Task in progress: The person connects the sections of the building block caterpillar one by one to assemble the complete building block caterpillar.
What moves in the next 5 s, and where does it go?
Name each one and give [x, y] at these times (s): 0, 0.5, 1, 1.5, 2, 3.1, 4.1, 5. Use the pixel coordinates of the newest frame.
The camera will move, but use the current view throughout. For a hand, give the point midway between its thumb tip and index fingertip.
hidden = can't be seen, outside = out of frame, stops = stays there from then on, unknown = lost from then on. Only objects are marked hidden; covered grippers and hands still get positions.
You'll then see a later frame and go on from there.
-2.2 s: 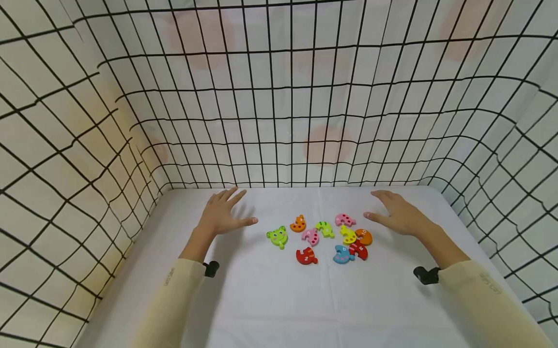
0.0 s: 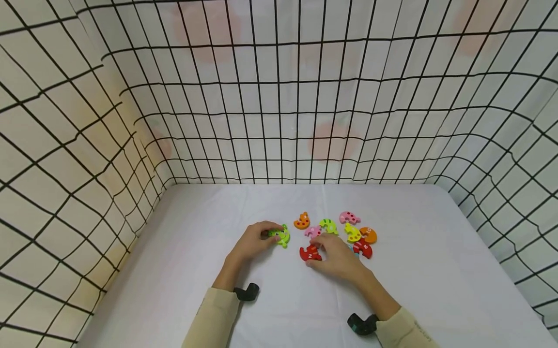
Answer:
red caterpillar segment block: [310, 253] [297, 248] [290, 246] [290, 247] [288, 245] [284, 241] stops
orange spotted segment block: [302, 221] [302, 221] [302, 221] [302, 221] [302, 221] [303, 222] [302, 242] [291, 246]
right hand: [312, 253] [298, 247] [292, 245] [291, 247] [292, 242] [304, 220] [303, 241] [293, 246]

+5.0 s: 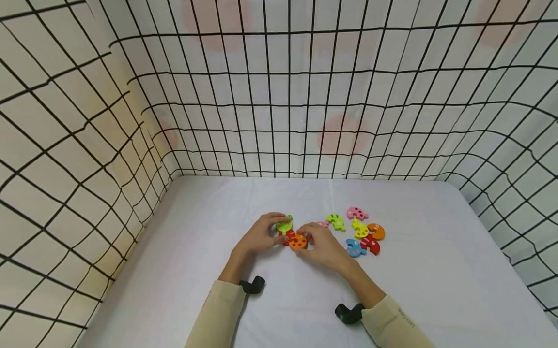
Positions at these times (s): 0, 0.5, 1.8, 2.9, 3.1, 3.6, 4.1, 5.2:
pink spotted segment block: [323, 224] [323, 224] [320, 233] [314, 230] [310, 230] [304, 233] stops
right hand: [300, 242] [299, 244] [323, 234] [314, 232] [311, 232] [305, 235] [304, 237] [335, 221]

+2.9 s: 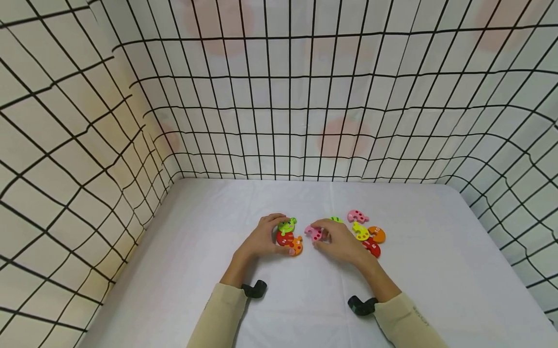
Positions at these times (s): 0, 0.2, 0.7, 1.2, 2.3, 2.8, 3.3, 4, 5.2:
pink spotted segment block: [314, 233] [310, 233] [304, 236] [305, 238] stops
lime green segment block: [336, 220] [336, 220] [336, 220] [336, 220] [338, 225] [337, 225] [334, 226] [325, 228] [314, 235]
right hand: [315, 235] [311, 235] [305, 237] [305, 240] [335, 224] [338, 224] [337, 227] [326, 229] [314, 234]

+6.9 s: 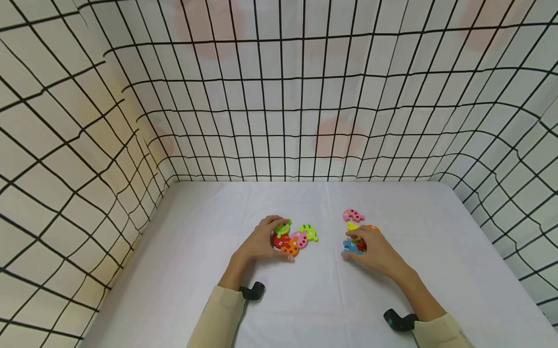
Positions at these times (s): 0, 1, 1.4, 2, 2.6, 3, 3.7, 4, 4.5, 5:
blue segment block: [351, 247] [348, 244] [338, 237] [320, 233] [317, 233] stops
right hand: [348, 244] [347, 244] [337, 237] [319, 232] [317, 233] [315, 234] [326, 232] [342, 232] [358, 232] [353, 234]

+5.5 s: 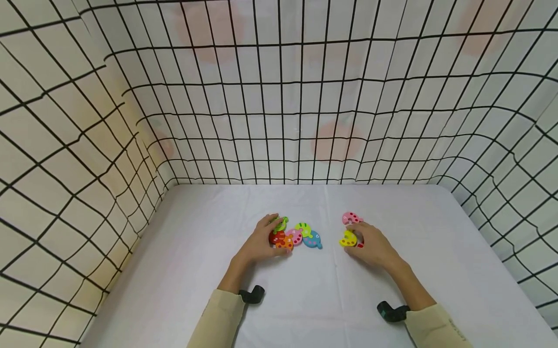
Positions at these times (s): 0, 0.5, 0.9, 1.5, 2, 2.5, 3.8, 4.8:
yellow spotted segment block: [349, 239] [344, 237] [343, 237] [327, 239] [322, 242] [321, 244] stops
right hand: [350, 237] [347, 237] [343, 238] [327, 240] [323, 241] [322, 243] [363, 244] [358, 250]

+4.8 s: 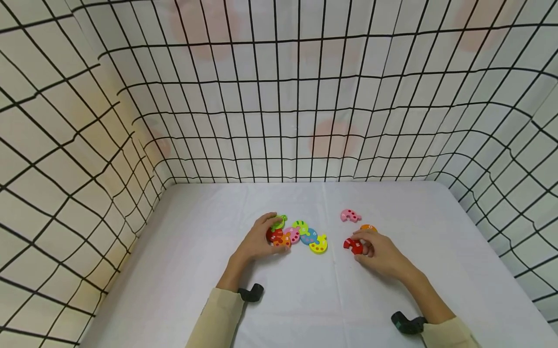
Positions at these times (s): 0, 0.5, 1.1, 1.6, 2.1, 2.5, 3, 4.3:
red caterpillar segment block: [354, 246] [349, 243] [340, 235] [335, 232] [328, 234] stops
right hand: [356, 247] [350, 245] [343, 238] [338, 235] [330, 236] [329, 238] [329, 239] [353, 216]

